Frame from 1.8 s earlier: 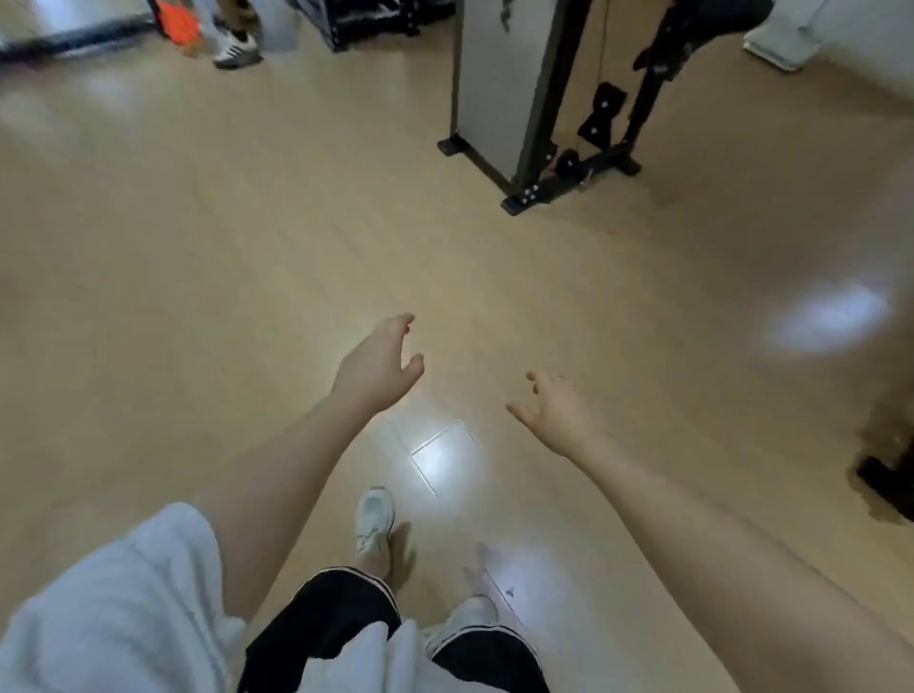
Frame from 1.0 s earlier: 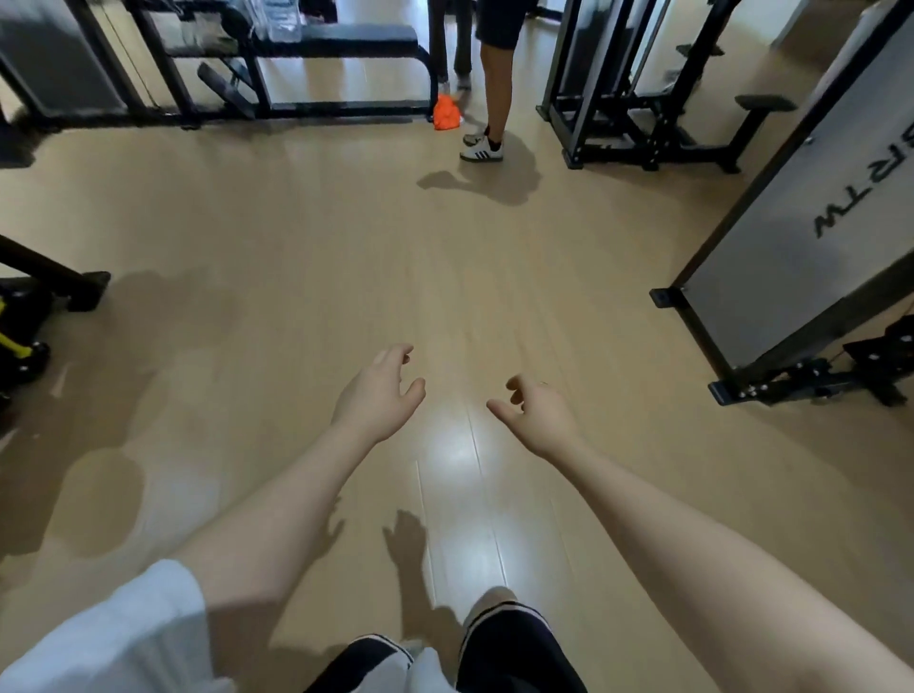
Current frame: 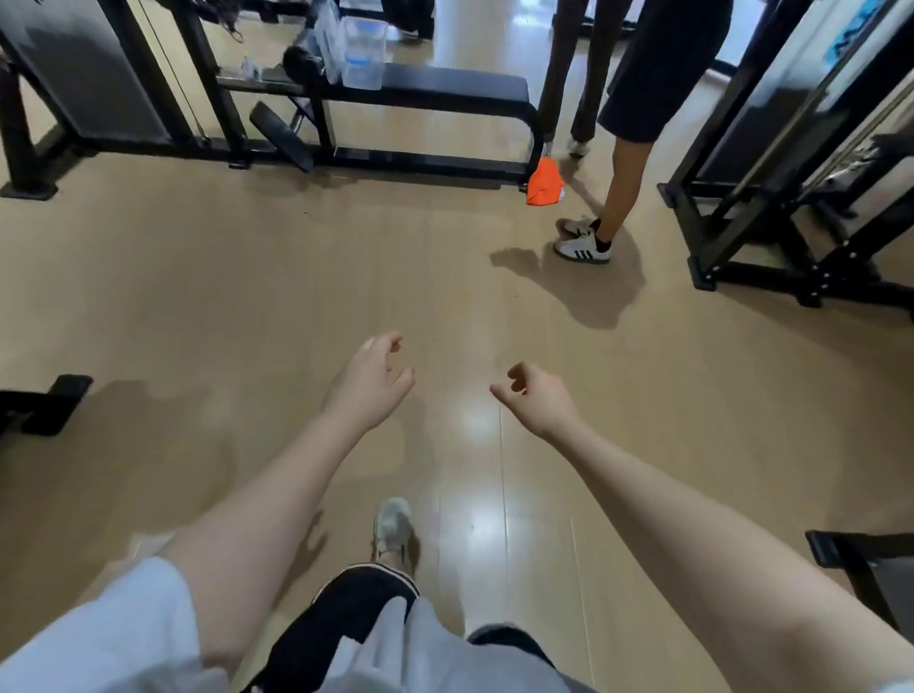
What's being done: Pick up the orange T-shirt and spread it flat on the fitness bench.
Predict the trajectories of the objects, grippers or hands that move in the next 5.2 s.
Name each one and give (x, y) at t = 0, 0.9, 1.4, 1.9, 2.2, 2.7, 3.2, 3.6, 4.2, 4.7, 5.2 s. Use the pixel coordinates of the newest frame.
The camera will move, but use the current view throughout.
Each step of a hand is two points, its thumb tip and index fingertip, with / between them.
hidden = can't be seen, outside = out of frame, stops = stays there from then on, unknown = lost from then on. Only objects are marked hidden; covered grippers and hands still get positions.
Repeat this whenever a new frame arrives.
orange T-shirt: (544, 183) (544, 183) (544, 183) (544, 183) (546, 179) (549, 147) (557, 21) outside (464, 17) (458, 72) (467, 69)
left hand: (408, 371)/(399, 340) (459, 66)/(455, 65) (484, 49)/(484, 51) (515, 132)/(515, 134) (517, 171)/(518, 172) (523, 152)/(525, 157) (557, 10)/(559, 12) outside outside (467, 70)/(468, 83) (476, 77)/(472, 83)
right hand: (493, 381)/(510, 373) (499, 72)/(507, 82) (508, 70)/(512, 79) (524, 147)/(527, 153) (530, 196)/(532, 199) (541, 158)/(541, 161) (552, 17)/(548, 20) outside (480, 7)/(480, 2) (484, 87)/(488, 92) (491, 62)/(491, 66)

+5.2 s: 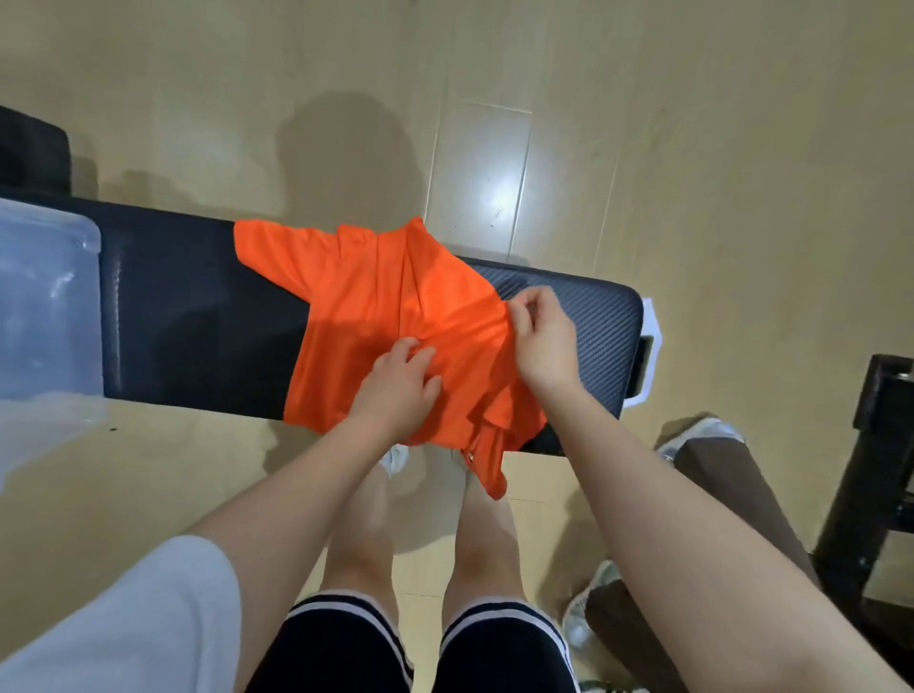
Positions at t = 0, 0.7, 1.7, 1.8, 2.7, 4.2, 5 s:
orange T-shirt: (407, 332) (421, 335) outside outside outside (654, 445) (349, 350)
left hand: (438, 375)/(432, 340) (534, 391)/(539, 346) (713, 626)/outside unknown
right hand: (511, 302)/(510, 307) (554, 387)/(566, 392) (766, 576)/(735, 543) unknown

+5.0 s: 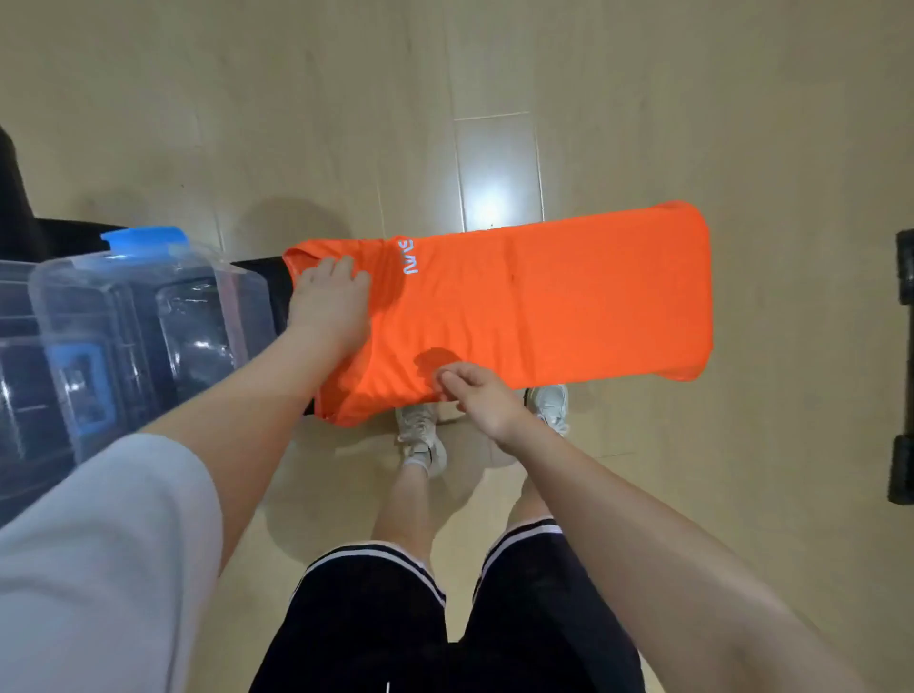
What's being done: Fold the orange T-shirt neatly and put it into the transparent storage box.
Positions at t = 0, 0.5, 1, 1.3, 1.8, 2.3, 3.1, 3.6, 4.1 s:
orange T-shirt: (507, 304) (519, 299) (514, 308) (508, 318) (499, 332) (512, 343) (535, 315) (557, 307) (588, 301)
left hand: (355, 302)/(353, 276) (559, 352)/(539, 301) (494, 400)/(447, 380) (458, 438)/(438, 429) (472, 390)/(471, 390) (480, 425)/(479, 429) (606, 370)/(612, 361) (646, 352)/(644, 363) (674, 327)/(673, 329)
right hand: (441, 379)/(426, 383) (593, 348)/(582, 306) (627, 366)/(643, 320) (564, 418)/(557, 414) (533, 381)/(525, 376) (568, 412)/(566, 418) (684, 382)/(677, 382) (688, 358)/(685, 360) (756, 320)/(764, 325)

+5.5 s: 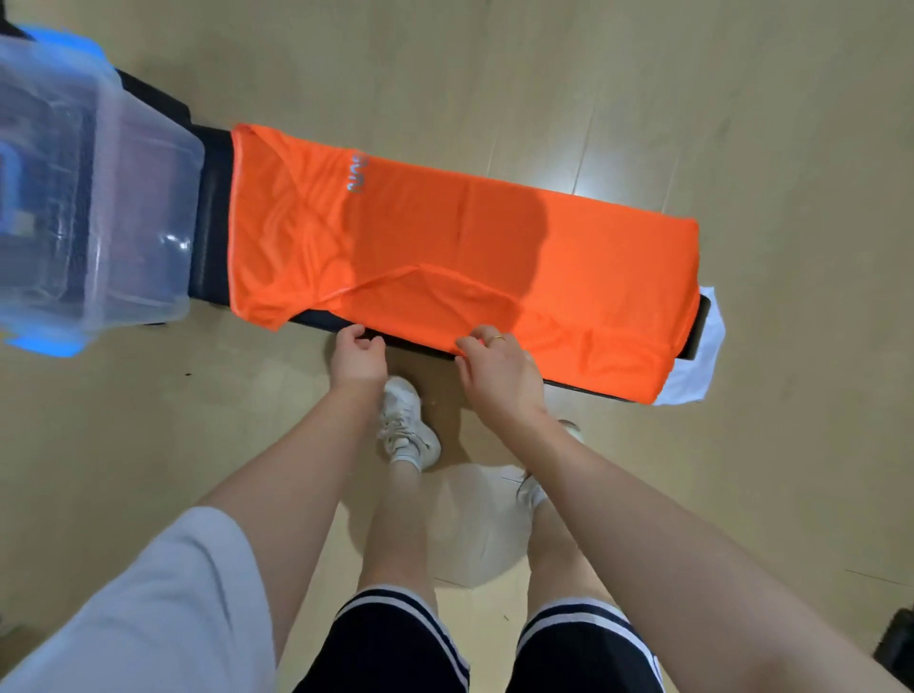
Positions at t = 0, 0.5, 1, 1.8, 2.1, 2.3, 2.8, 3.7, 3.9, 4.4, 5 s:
orange T-shirt: (464, 264) (437, 257) (431, 253) (430, 253) (430, 253) (430, 253) (433, 214) (412, 247) (430, 249) (466, 264) (444, 253)
left hand: (376, 336)/(361, 326) (265, 293)/(269, 311) (240, 276)/(238, 290) (255, 269)/(263, 264) (372, 134)/(380, 143) (423, 125)/(429, 131) (418, 124)/(418, 127) (530, 187)/(527, 177) (583, 171)/(561, 179) (602, 167)/(608, 160) (621, 286)/(643, 264)
right hand: (464, 349)/(463, 343) (344, 295)/(339, 269) (353, 359)/(366, 328) (370, 258)/(370, 254) (474, 154)/(466, 156) (479, 165)/(476, 172) (470, 134)/(475, 136) (643, 206)/(643, 201) (665, 186)/(651, 194) (627, 193)/(623, 216) (732, 271)/(713, 259)

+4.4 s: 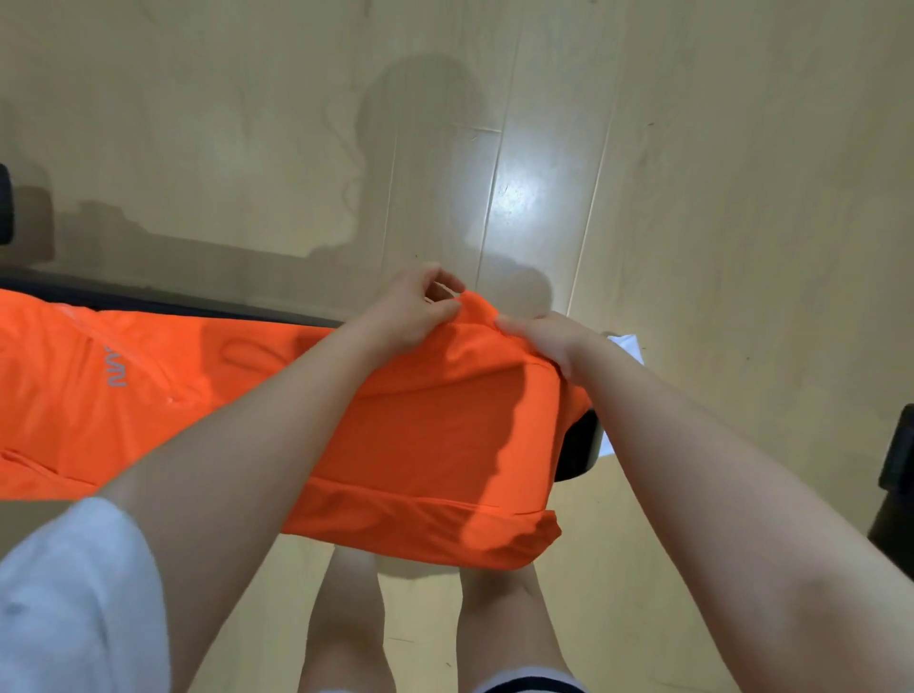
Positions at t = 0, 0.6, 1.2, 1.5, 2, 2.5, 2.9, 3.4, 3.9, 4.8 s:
orange T-shirt: (307, 421) (267, 428) (299, 431) (305, 430) (277, 432) (296, 410) (276, 438) (279, 421) (246, 424) (203, 465)
left hand: (455, 304)/(464, 291) (470, 471)/(501, 432) (501, 353)/(490, 334) (498, 373)/(495, 320) (386, 441)/(372, 403) (210, 376)/(199, 386) (191, 420)/(184, 430) (14, 311)/(40, 280) outside/(6, 321) (18, 478)/(28, 448)
right hand: (492, 323)/(497, 335) (600, 438)/(582, 417) (582, 365)/(590, 375) (606, 375)/(594, 395) (566, 440)/(571, 428) (357, 439)/(349, 424) (341, 455)/(343, 444) (158, 391)/(149, 363) (173, 412)/(157, 367) (61, 412)/(97, 366)

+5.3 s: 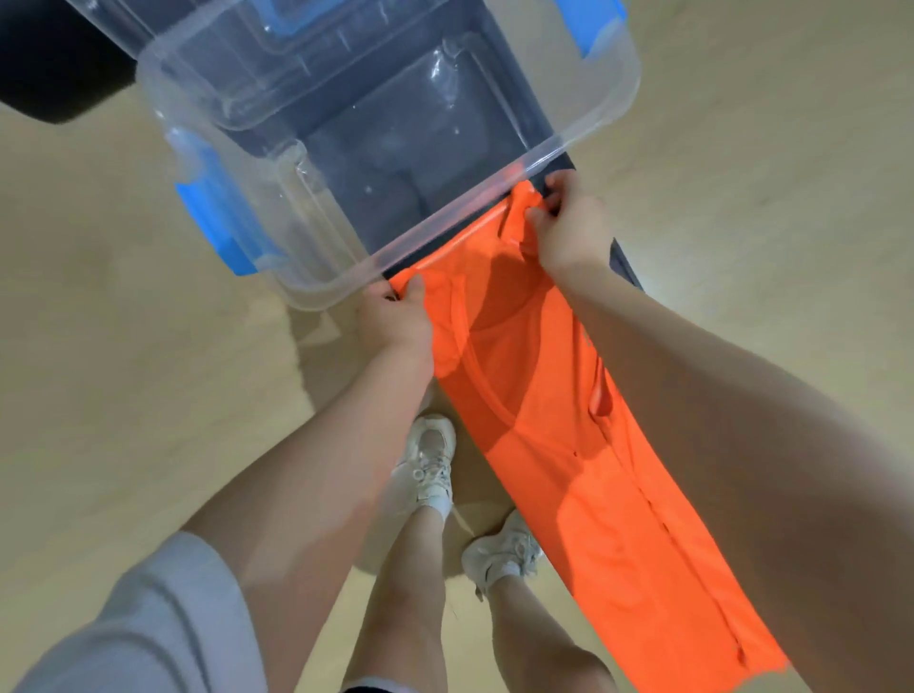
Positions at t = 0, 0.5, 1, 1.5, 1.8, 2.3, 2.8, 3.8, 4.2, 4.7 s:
orange T-shirt: (578, 450) (644, 494) (681, 505) (652, 503) (646, 504) (655, 523) (647, 499) (719, 587) (690, 525) (624, 442)
left hand: (414, 272)/(412, 292) (485, 330)/(488, 314) (476, 268)/(484, 259) (590, 501)/(593, 492) (595, 504)/(599, 520) (605, 572)/(586, 542) (622, 660)/(600, 630) outside (575, 530)/(596, 554) (543, 441)/(535, 425)
right hand: (532, 211)/(539, 190) (626, 233)/(625, 229) (675, 136)/(675, 114) (740, 438)/(728, 438) (702, 442)/(721, 447) (727, 534)/(727, 483) (808, 647)/(799, 605) (899, 638)/outside (845, 467)/(821, 462) (690, 350)/(676, 347)

